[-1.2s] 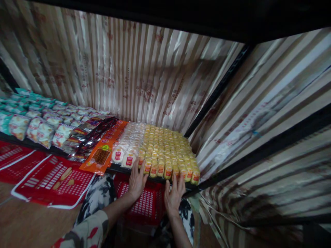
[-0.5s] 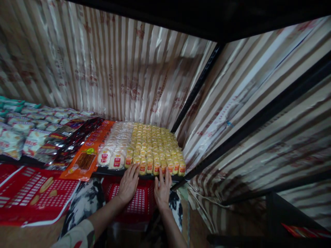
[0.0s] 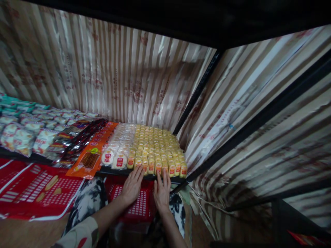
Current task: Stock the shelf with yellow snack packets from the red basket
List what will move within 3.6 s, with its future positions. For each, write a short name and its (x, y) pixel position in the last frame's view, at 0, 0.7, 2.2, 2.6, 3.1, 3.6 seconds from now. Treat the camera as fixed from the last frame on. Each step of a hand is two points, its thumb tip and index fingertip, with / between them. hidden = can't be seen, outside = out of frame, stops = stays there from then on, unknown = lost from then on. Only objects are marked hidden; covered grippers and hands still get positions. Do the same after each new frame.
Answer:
left hand: (136, 182)/(144, 170) (134, 185)/(144, 172) (129, 174)/(134, 161) (128, 175)/(133, 163) (133, 180)/(138, 170) (135, 180)/(139, 168)
right hand: (157, 182)/(158, 171) (158, 183)/(159, 172) (141, 174)/(137, 163) (139, 174)/(135, 163) (141, 157)/(140, 151) (142, 151)/(143, 146)

